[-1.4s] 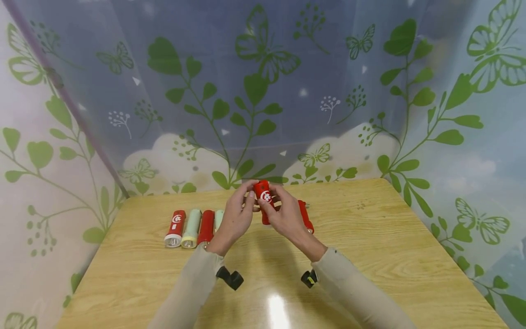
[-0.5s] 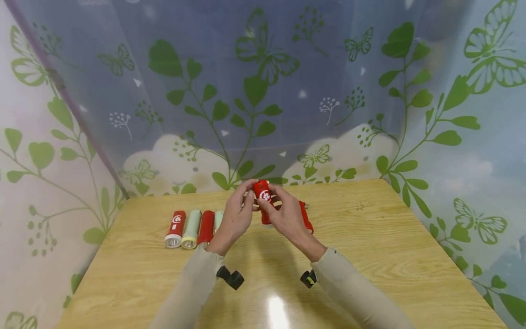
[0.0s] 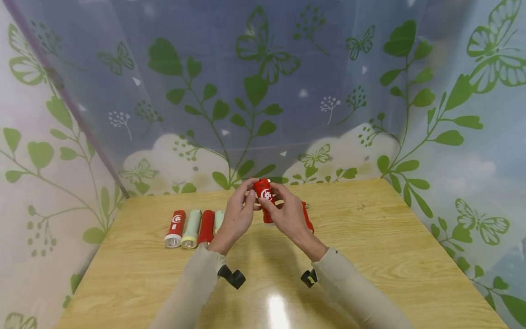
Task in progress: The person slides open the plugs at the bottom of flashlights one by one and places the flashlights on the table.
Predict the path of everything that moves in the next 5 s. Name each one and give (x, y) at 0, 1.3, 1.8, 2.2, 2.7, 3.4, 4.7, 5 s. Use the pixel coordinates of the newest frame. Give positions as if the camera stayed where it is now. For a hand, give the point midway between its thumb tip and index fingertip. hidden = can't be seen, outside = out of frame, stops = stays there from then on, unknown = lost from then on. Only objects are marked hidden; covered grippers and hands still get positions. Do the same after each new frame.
red flashlight with white logo and white rim: (267, 199) (267, 200) (266, 202) (265, 203) (263, 205) (263, 207) (267, 209) (267, 211)
left hand: (258, 184) (261, 184) (260, 184) (260, 185) (259, 186) (253, 188) (264, 204) (264, 206)

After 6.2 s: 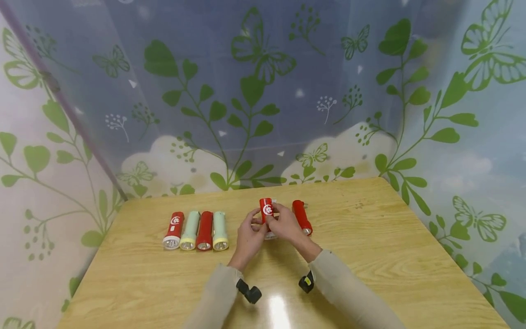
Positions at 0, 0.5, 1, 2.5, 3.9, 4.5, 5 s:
red flashlight with white logo and white rim: (268, 218) (271, 218) (273, 218) (278, 217) (281, 218) stops
left hand: (265, 213) (268, 214) (270, 215) (278, 218) (280, 220) (280, 215) (281, 214)
right hand: (268, 208) (269, 209) (270, 209) (273, 211) (277, 208) (282, 200) (286, 197)

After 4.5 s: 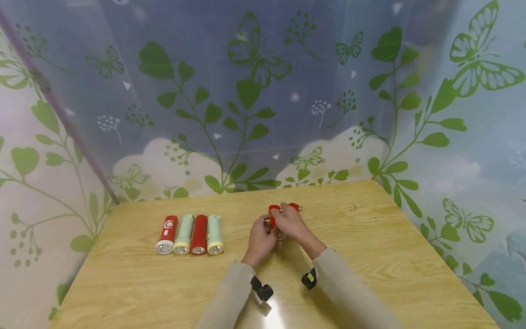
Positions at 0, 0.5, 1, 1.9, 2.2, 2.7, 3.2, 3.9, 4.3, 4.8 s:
left hand: (276, 218) (276, 217) (270, 211) (239, 202) (226, 203) (207, 211) (194, 218) (184, 224) (180, 226) (177, 228)
right hand: (277, 203) (281, 200) (281, 196) (263, 195) (255, 198) (240, 203) (232, 209) (224, 216) (221, 222) (217, 226)

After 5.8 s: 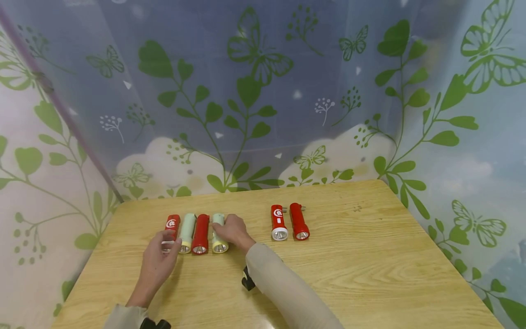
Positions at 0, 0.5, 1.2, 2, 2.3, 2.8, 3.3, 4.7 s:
mint green flashlight with yellow rim: (219, 233) (219, 233) (220, 232) (233, 223) (239, 220) (241, 217) (240, 212) (237, 212)
left hand: (183, 231) (184, 233) (182, 231) (186, 227) (190, 225) (193, 224) (202, 218) (236, 198)
right hand: (221, 224) (222, 223) (224, 222) (237, 208) (242, 204) (245, 201) stops

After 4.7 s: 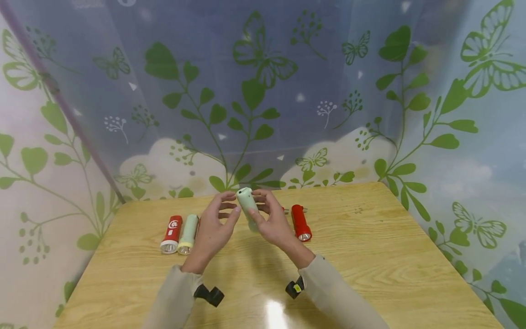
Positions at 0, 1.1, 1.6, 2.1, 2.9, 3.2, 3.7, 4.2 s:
right hand: (250, 200) (245, 207) stops

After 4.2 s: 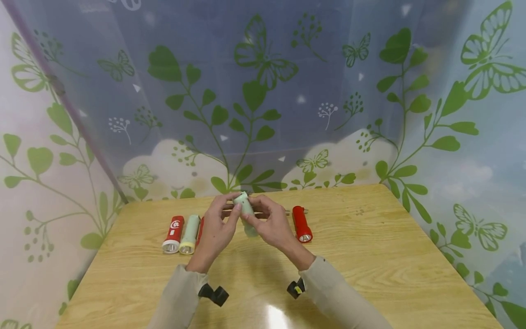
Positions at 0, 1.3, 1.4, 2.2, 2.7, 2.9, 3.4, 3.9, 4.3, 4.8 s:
left hand: (243, 197) (243, 197) (243, 196) (235, 196) (239, 201) (240, 205) (241, 209) (246, 212) (248, 215) (250, 218)

